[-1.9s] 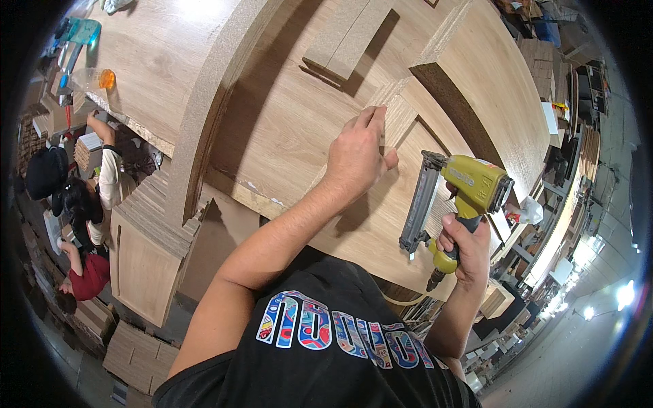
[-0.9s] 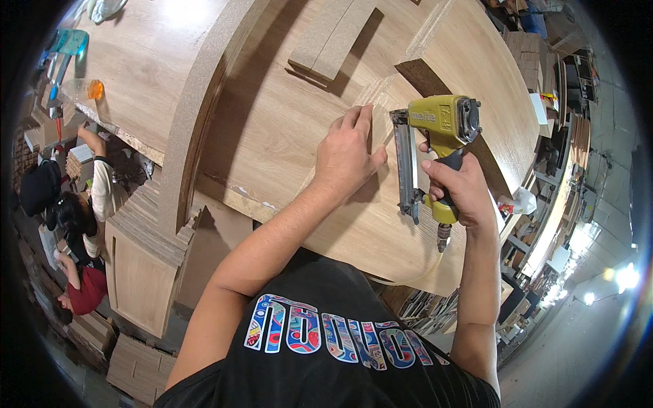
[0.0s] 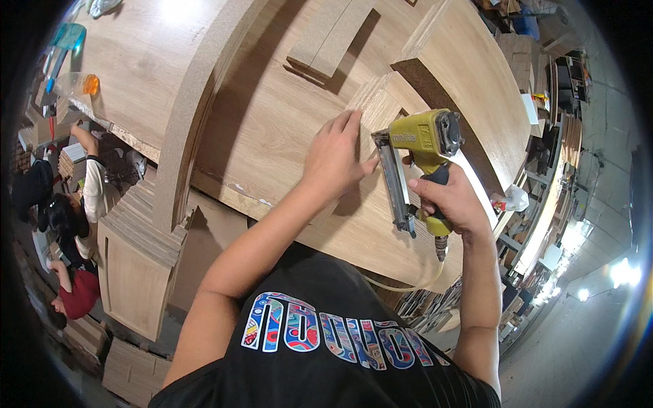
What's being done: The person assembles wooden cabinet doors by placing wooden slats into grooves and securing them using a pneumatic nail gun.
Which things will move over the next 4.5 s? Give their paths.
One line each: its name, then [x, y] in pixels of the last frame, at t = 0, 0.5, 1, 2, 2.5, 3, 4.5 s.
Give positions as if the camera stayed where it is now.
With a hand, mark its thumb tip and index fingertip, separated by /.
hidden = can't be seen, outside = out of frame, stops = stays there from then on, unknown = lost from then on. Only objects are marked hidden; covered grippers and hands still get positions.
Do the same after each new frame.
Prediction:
yellow pneumatic nail gun: [420, 155] [412, 169] [410, 168] [391, 196] [387, 206] [368, 224] [407, 270]
short wooden slat: [342, 31] [342, 31] [342, 31] [342, 31] [342, 31] [342, 31] [356, 22]
left hand: [369, 159]/[356, 111] [322, 227]/[306, 188] [320, 224]/[308, 187] [321, 222]/[309, 186] [323, 222]/[310, 185] [323, 222]/[311, 184] [334, 62]/[322, 32]
right hand: [408, 183]/[407, 167] [399, 195]/[398, 179] [397, 193]/[397, 178] [382, 225]/[386, 211] [379, 237]/[385, 228] [358, 258]/[366, 241] [390, 283]/[393, 286]

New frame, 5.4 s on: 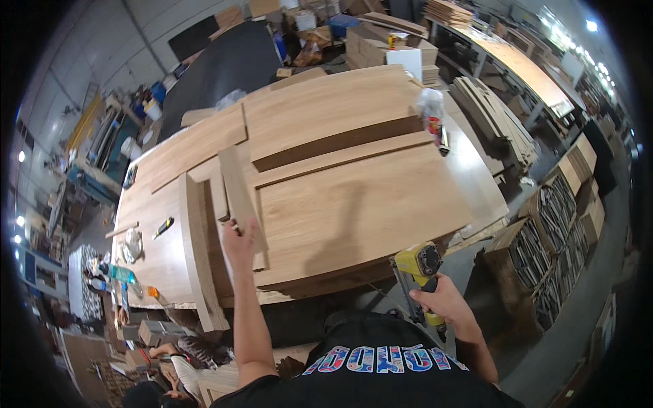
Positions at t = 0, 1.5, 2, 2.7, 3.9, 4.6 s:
yellow pneumatic nail gun: [419, 273] [500, 164] [494, 157] [496, 162] [448, 132] [444, 133]
short wooden slat: [237, 192] [446, 169] [448, 167] [449, 164] [445, 167] [443, 169]
left hand: [257, 219]/[247, 219] [437, 184]/[422, 164] [436, 184]/[421, 165] [438, 179]/[422, 163] [444, 177]/[429, 156] [445, 176]/[427, 159]
right hand: [412, 293]/[415, 283] [502, 175]/[502, 173] [497, 165]/[494, 164] [498, 169]/[495, 169] [455, 143]/[452, 144] [453, 146]/[454, 145]

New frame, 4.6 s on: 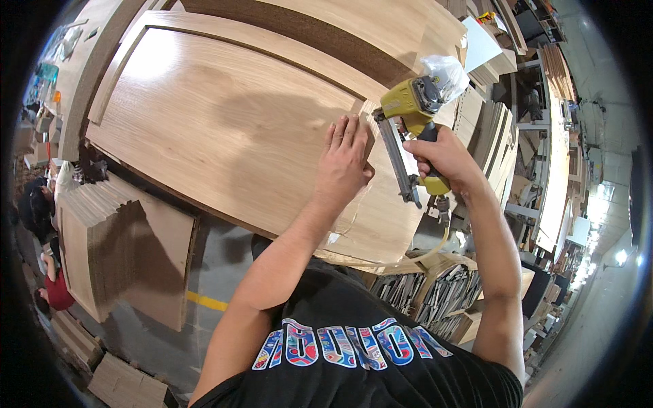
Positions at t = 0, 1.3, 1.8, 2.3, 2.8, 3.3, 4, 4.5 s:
yellow pneumatic nail gun: [412, 120] [400, 149] [390, 178] [388, 180] [375, 209] [374, 217] [379, 228] [295, 230]
long wooden slat: [87, 66] [87, 66] [87, 66] [87, 66] [87, 66] [87, 66] [87, 66] [95, 55]
left hand: [365, 163]/[363, 124] [331, 229]/[314, 205] [335, 227]/[317, 207] [336, 227]/[318, 206] [337, 227]/[319, 204] [343, 227]/[321, 205] [200, 133]/[178, 109] [96, 88]/[91, 81]
right hand: [405, 146]/[409, 146] [396, 177]/[392, 165] [390, 206]/[385, 189] [388, 210]/[384, 195] [378, 239]/[384, 226] [377, 248]/[385, 235] [362, 249]/[374, 245] [279, 242]/[295, 242]

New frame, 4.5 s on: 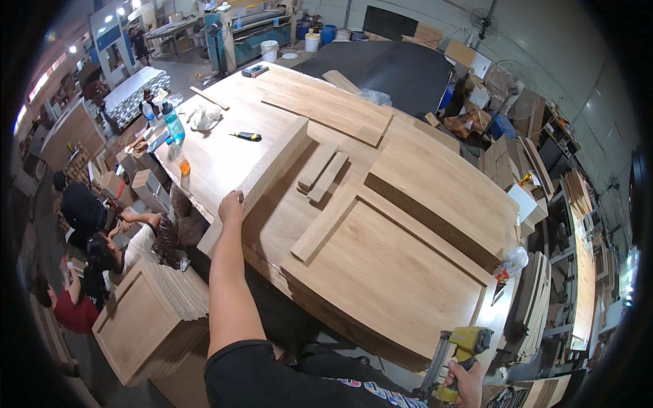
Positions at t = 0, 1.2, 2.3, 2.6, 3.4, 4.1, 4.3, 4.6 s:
yellow pneumatic nail gun: [460, 355] outside [464, 359] [465, 359] [474, 376] [470, 373] [461, 370] [461, 366]
long wooden slat: [257, 171] [411, 350] [456, 354] [455, 351] [435, 337] [415, 331] [409, 328] [403, 329]
left hand: [249, 205]/[241, 192] [340, 326]/[353, 310] [415, 354]/[427, 338] [413, 353]/[429, 339] [421, 359]/[434, 342] stops
right hand: [452, 362]/[457, 362] outside [454, 365]/[456, 364] [456, 365]/[460, 363] [466, 384]/[464, 382] [464, 383]/[462, 382] [456, 381]/[453, 381] [458, 377]/[457, 378]

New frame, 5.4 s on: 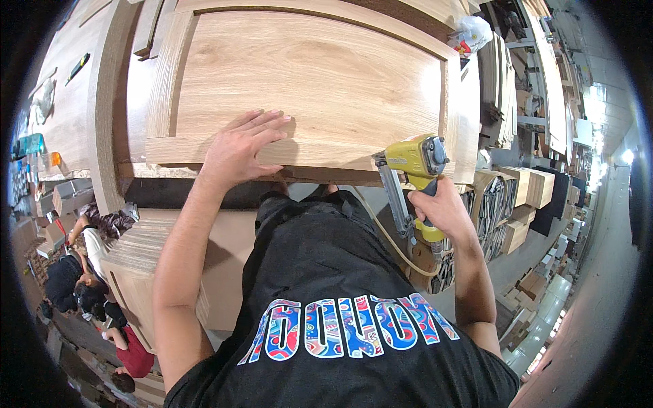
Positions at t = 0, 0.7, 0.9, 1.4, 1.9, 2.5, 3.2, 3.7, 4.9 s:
yellow pneumatic nail gun: [413, 173] [371, 165] [368, 165] [407, 166] [348, 169] [312, 160] [278, 154] [262, 150] [222, 142]
long wooden slat: [316, 153] [316, 152] [318, 152] [311, 149] [305, 148] [306, 153] [313, 148] [316, 150] [301, 147]
left hand: [276, 166]/[282, 135] [284, 167]/[289, 135] [285, 167]/[291, 134] [278, 168]/[286, 134] [202, 161]/[207, 129] [210, 162]/[207, 134] [210, 161]/[212, 129] [214, 159]/[219, 126] [178, 160]/[168, 137]
right hand: [413, 195]/[410, 192] [372, 189]/[371, 182] [376, 188]/[376, 177] [401, 190]/[401, 185] [345, 195]/[345, 184] [310, 189]/[313, 187] [279, 183]/[292, 170] [263, 176]/[279, 160] [225, 171]/[241, 165]

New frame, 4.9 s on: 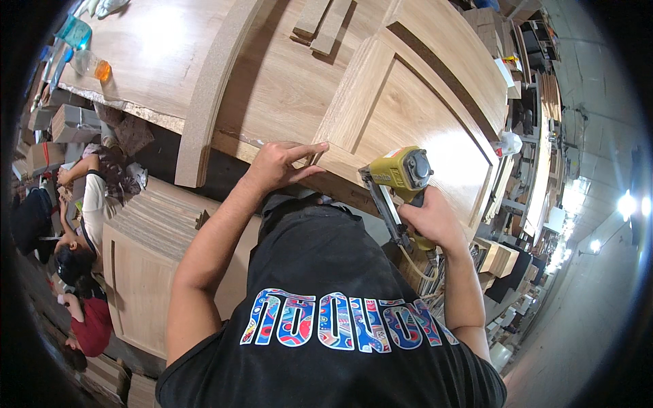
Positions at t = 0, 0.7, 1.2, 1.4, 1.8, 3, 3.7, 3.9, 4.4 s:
yellow pneumatic nail gun: [399, 184] [400, 185] [399, 184] [399, 185] [396, 183] [438, 217] [474, 254] [473, 219] [477, 225]
wooden cabinet door panel: [428, 135] [428, 135] [428, 135] [428, 135] [428, 135] [428, 135] [428, 135] [425, 151] [415, 148]
short wooden slat: [485, 197] [485, 197] [485, 197] [485, 197] [485, 197] [485, 197] [485, 197] [484, 200] [473, 179]
left hand: [320, 170]/[327, 145] [316, 170]/[345, 112] [310, 170]/[347, 118] [310, 171]/[347, 117] [315, 171]/[348, 118] [327, 186]/[352, 150] [335, 185]/[358, 154] [354, 185]/[383, 167] [364, 198]/[388, 178]
right hand: [405, 208]/[403, 205] [405, 209]/[406, 203] [405, 209]/[405, 202] [405, 209]/[404, 200] [403, 207]/[406, 200] [428, 236]/[429, 232] [467, 256]/[475, 251] [459, 224]/[479, 221] [465, 195]/[463, 201]

